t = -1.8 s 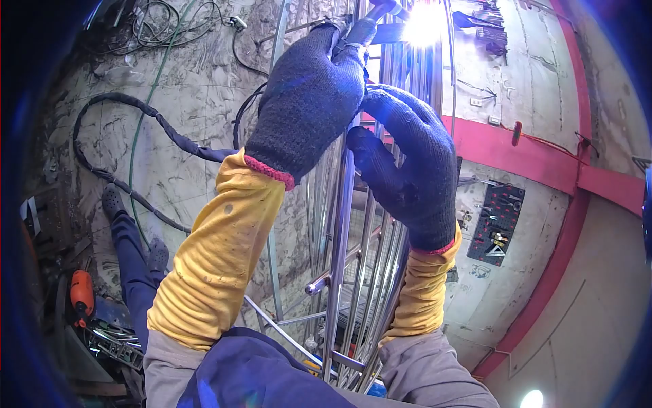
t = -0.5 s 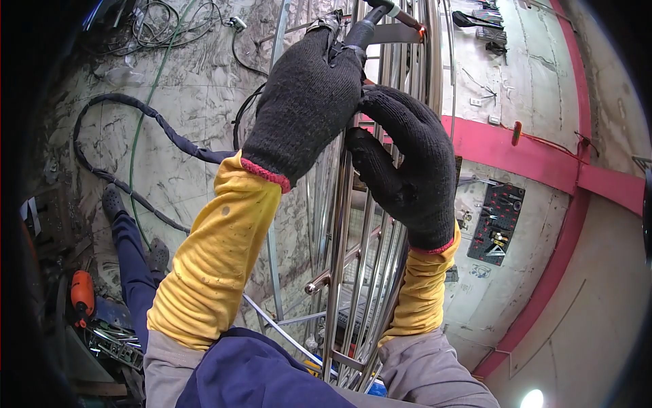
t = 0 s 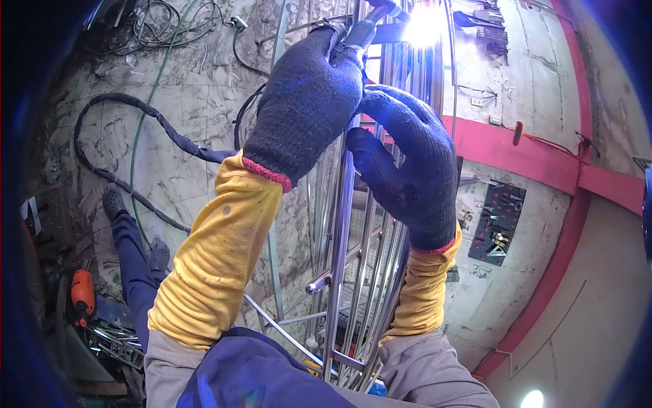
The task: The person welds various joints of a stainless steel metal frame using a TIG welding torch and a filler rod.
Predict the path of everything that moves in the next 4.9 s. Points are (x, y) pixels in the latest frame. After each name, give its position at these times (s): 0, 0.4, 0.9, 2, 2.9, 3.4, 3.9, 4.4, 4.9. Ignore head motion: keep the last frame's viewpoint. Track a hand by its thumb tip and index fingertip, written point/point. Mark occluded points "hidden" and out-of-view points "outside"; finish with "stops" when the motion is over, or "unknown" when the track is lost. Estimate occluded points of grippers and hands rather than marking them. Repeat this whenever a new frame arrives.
left hand: (356, 47)/(346, 56) (356, 51)/(342, 65) (352, 51)/(345, 53) (352, 53)/(339, 64) (351, 52)/(349, 55) (350, 54)/(345, 51) (351, 54)/(342, 66) stops

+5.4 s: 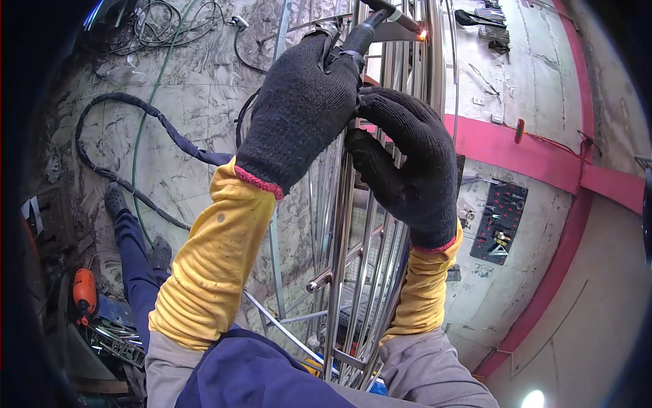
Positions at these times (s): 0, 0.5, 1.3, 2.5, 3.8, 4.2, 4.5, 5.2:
left hand: (347, 56)/(339, 56) (347, 55)/(342, 56) (350, 58)/(337, 69) (347, 60)/(333, 71) (346, 59)/(337, 67) (342, 62)/(334, 63) (343, 59)/(340, 56) (344, 61)/(338, 64)
right hand: (356, 137)/(357, 99) (352, 134)/(355, 104) (356, 142)/(356, 99) (355, 142)/(352, 101) (356, 143)/(352, 102) (351, 139)/(353, 114) (351, 137)/(354, 115) (353, 143)/(352, 105)

